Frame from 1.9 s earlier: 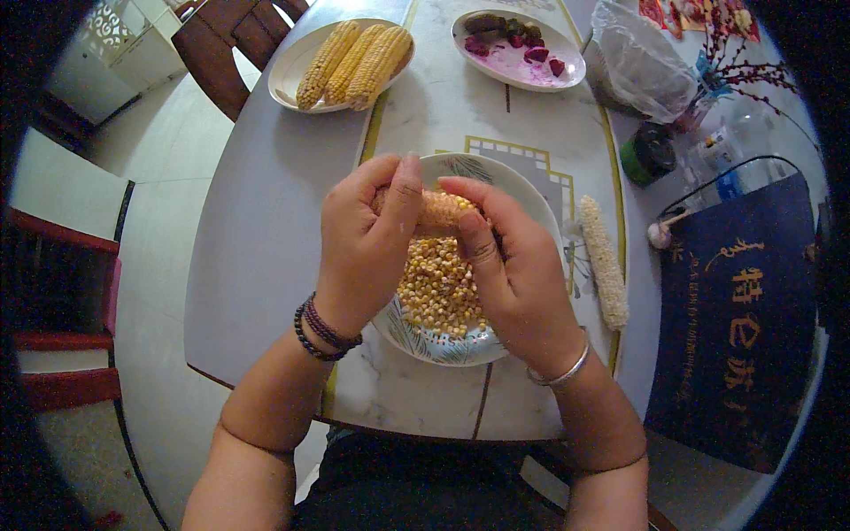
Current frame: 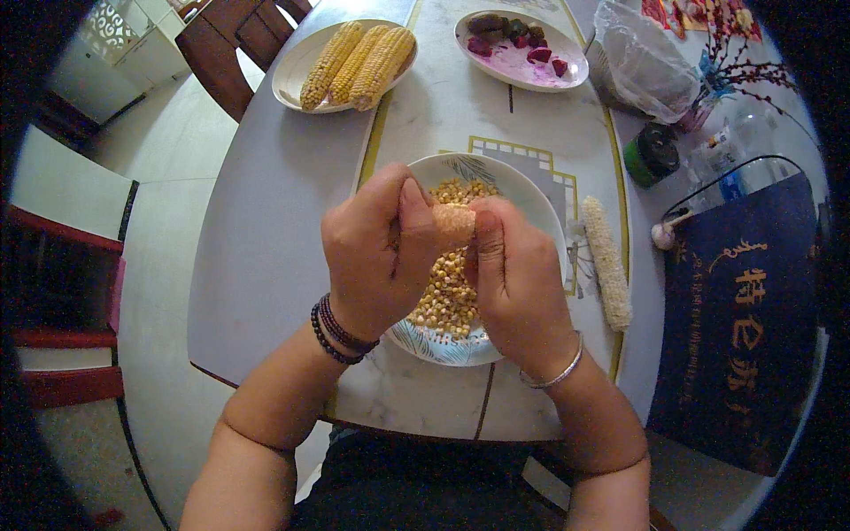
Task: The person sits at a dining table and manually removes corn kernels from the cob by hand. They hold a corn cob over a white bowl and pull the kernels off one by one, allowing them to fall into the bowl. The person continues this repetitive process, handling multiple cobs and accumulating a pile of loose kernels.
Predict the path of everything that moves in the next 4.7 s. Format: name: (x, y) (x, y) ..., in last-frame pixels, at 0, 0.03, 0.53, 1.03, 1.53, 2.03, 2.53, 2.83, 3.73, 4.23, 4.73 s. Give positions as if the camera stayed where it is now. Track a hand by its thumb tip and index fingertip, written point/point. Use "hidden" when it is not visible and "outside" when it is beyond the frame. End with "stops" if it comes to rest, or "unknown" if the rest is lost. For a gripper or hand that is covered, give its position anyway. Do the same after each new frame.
short partly shelled corn cob: (450, 223) (451, 224) (432, 211) (445, 207) (433, 179) (492, 222) (491, 242) (484, 236) (474, 230) (482, 245) (468, 235)
left hand: (420, 182)/(409, 212) (425, 190)/(412, 217) (389, 158)/(397, 189) (416, 174)/(419, 164) (379, 147)/(421, 156) (455, 226)/(474, 240) (462, 243)/(478, 246) (458, 228)/(480, 235) (441, 207)/(475, 236) (453, 225)/(470, 266) (450, 213)/(473, 246)
right hand: (474, 215)/(466, 222) (477, 212)/(467, 224) (485, 193)/(445, 199) (482, 208)/(455, 187) (493, 195)/(474, 161) (526, 206)/(497, 192) (532, 206)/(496, 212) (532, 196)/(485, 203) (529, 193)/(488, 182) (520, 208)/(498, 188) (518, 201)/(495, 167)

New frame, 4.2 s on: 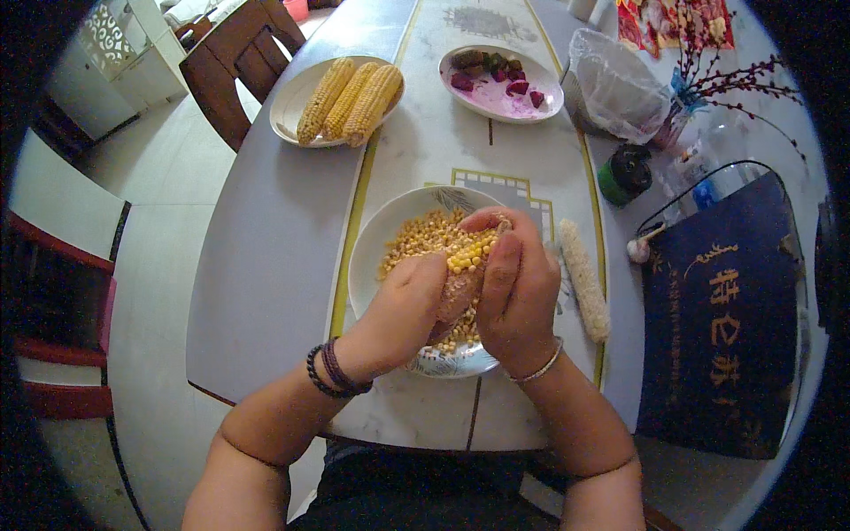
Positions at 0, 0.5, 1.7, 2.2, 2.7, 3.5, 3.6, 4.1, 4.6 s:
short partly shelled corn cob: (465, 267) (452, 259) (453, 197) (511, 220) (520, 252) (515, 242) (519, 241) (511, 237) (510, 243)
left hand: (439, 250)/(455, 287) (436, 239)/(458, 269) (419, 209)/(429, 203) (482, 241)/(472, 207) (526, 200)/(508, 227) (500, 191)/(522, 192) (489, 183)/(503, 197) (511, 221)/(488, 228) (510, 204)/(491, 229)
right hand: (496, 233)/(478, 216) (495, 227)/(475, 198) (486, 261)/(477, 231) (515, 250)/(491, 234) (524, 264)/(483, 274) (539, 235)/(498, 275) (543, 234)/(501, 269) (522, 255)/(498, 278) (514, 257)/(506, 269)

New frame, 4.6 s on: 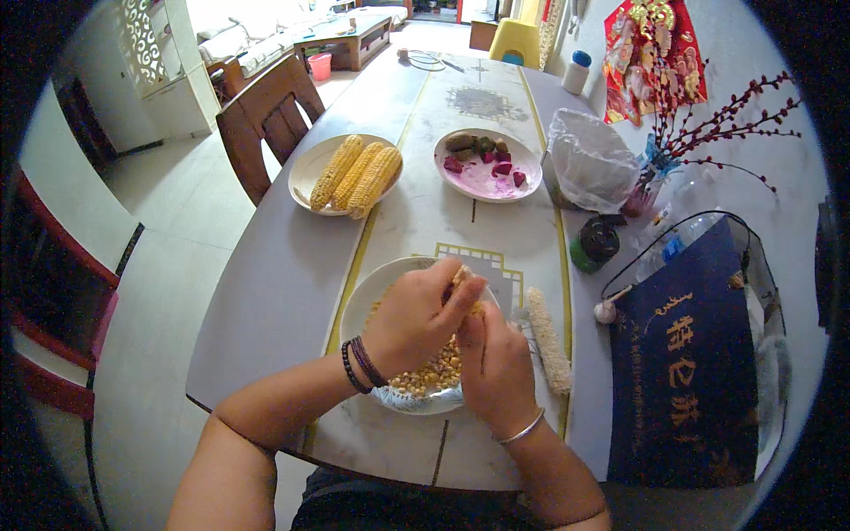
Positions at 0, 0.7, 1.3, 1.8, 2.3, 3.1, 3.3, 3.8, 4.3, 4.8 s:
short partly shelled corn cob: (470, 304) (460, 311) (470, 299) (461, 299) (470, 297) (467, 294) (463, 297) (460, 298) (454, 300) (453, 308)
left hand: (468, 272)/(457, 293) (456, 287)/(455, 286) (463, 270)/(450, 285) (461, 272)/(449, 287) (454, 291)/(453, 288) (451, 294)/(450, 281) (455, 286)/(451, 291) (447, 290)/(447, 288) (481, 306)/(441, 300) (461, 319)/(436, 323)
right hand: (471, 314)/(469, 327) (472, 317)/(463, 339) (476, 311)/(464, 298) (463, 317)/(464, 300) (472, 316)/(472, 295) (461, 318)/(474, 288) (459, 314)/(472, 287) (454, 319)/(470, 297) (472, 320)/(460, 317) (463, 323)/(461, 327)

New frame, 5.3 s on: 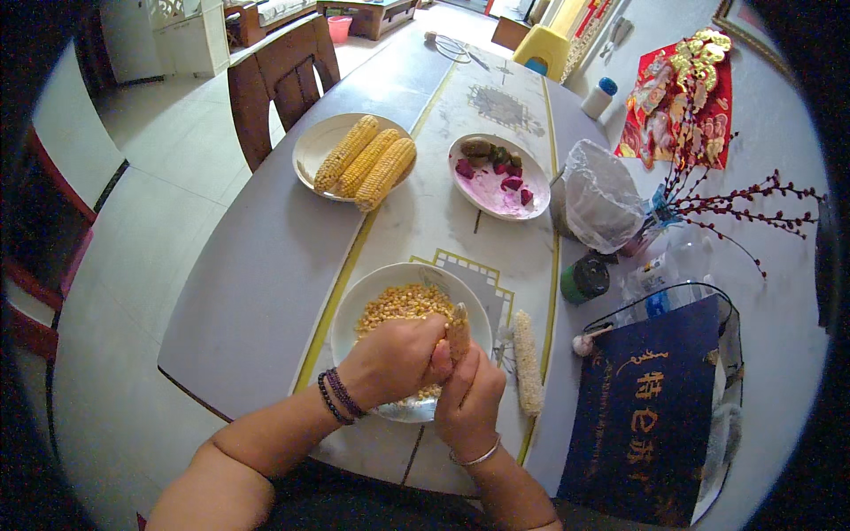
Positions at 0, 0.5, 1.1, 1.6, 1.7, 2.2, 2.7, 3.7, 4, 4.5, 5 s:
short partly shelled corn cob: (460, 336) (464, 334) (451, 344) (460, 340) (458, 339) (465, 349) (455, 354) (462, 363) (473, 362) (460, 349) (447, 343)
left hand: (450, 346)/(433, 338) (468, 358)/(439, 338) (438, 347)/(429, 336) (463, 343)/(442, 333) (461, 350)/(440, 338) (451, 331)/(445, 318) (448, 335)/(441, 322) (453, 357)/(446, 330) (456, 346)/(456, 327) (448, 331)/(437, 344) (444, 335)/(433, 321)
right hand: (465, 346)/(448, 345) (471, 349)/(450, 346) (453, 361)/(440, 368) (464, 363)/(462, 354) (463, 364)/(454, 359) (469, 359)/(470, 344) (476, 351)/(454, 367) (481, 350)/(453, 363) (484, 345)/(453, 381) (467, 350)/(447, 362) (456, 351)/(446, 343)

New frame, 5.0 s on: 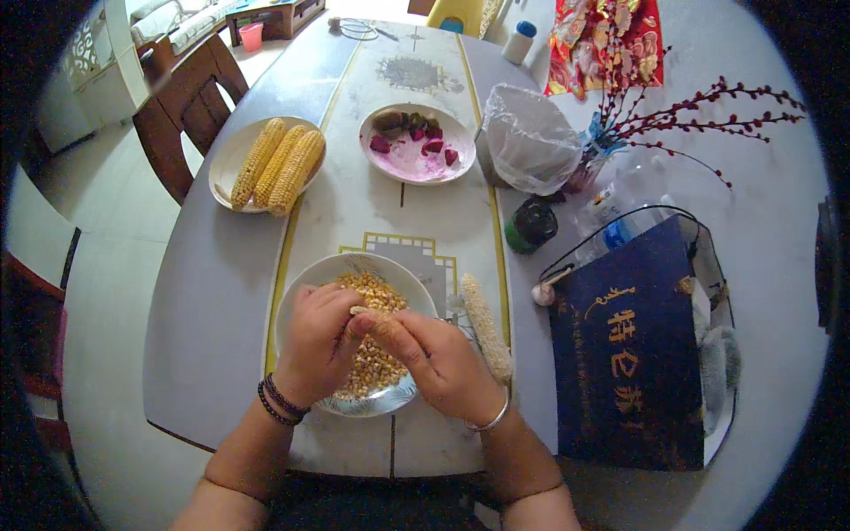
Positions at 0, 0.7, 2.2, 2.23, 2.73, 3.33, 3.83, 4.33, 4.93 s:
short partly shelled corn cob: (382, 329) (492, 307) hidden hidden hidden hidden hidden hidden hidden
full yellow ear of corn: (296, 171) (296, 171) (342, 147) (337, 151) (373, 311) (384, 308) (386, 311) (381, 314) (377, 329)
left hand: (376, 321)/(365, 310) (366, 355)/(359, 359) (302, 280)/(305, 264) (292, 274)/(295, 254) (338, 293)/(339, 292) (334, 251)/(354, 280) (333, 262)/(348, 288) (332, 263)/(360, 267) (346, 284)/(362, 290)
right hand: (391, 336)/(385, 328) (480, 316)/(506, 304) (336, 151)/(343, 142) (343, 150)/(348, 140) (397, 314)/(404, 306) (397, 323)/(414, 305) (399, 322)/(420, 299) (391, 341)/(406, 294) (375, 354)/(376, 293)

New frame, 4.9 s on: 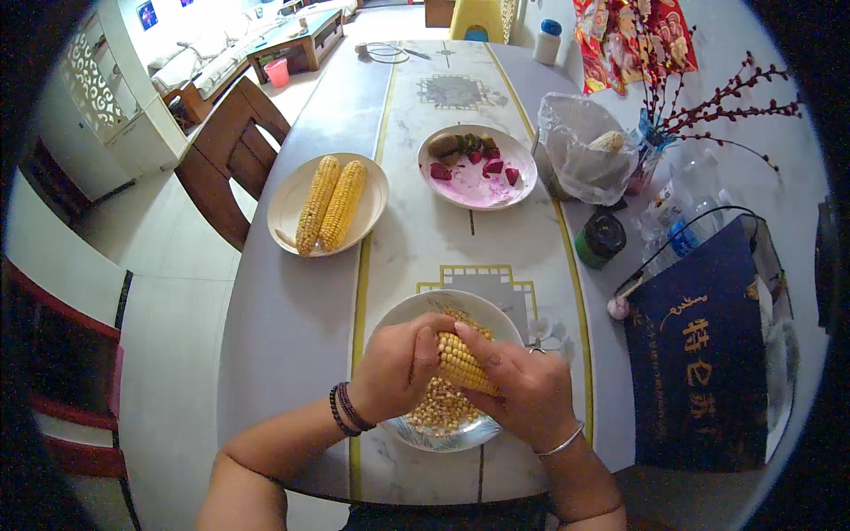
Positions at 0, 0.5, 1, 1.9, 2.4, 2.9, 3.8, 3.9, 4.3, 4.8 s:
full yellow ear of corn: (465, 365) (464, 351) (454, 372) (480, 364) (466, 381) (451, 374) (459, 384) (463, 384) (466, 398) (474, 413)
left hand: (434, 328)/(448, 328) (430, 311)/(452, 323) (422, 339)/(434, 332) (438, 327)/(447, 320) (441, 359)/(430, 347) (432, 327)/(411, 345) (435, 335)/(452, 329) (441, 336)/(457, 327) (447, 340)/(464, 331) (460, 330)/(469, 336)
right hand: (464, 390)/(464, 332) (481, 375)/(474, 323) (459, 400)/(454, 338) (482, 399)/(483, 328) (460, 408)/(467, 352) (474, 391)/(458, 347) (451, 404)/(476, 333) (457, 405)/(482, 335) (455, 413)/(472, 338) (460, 410)/(482, 330)

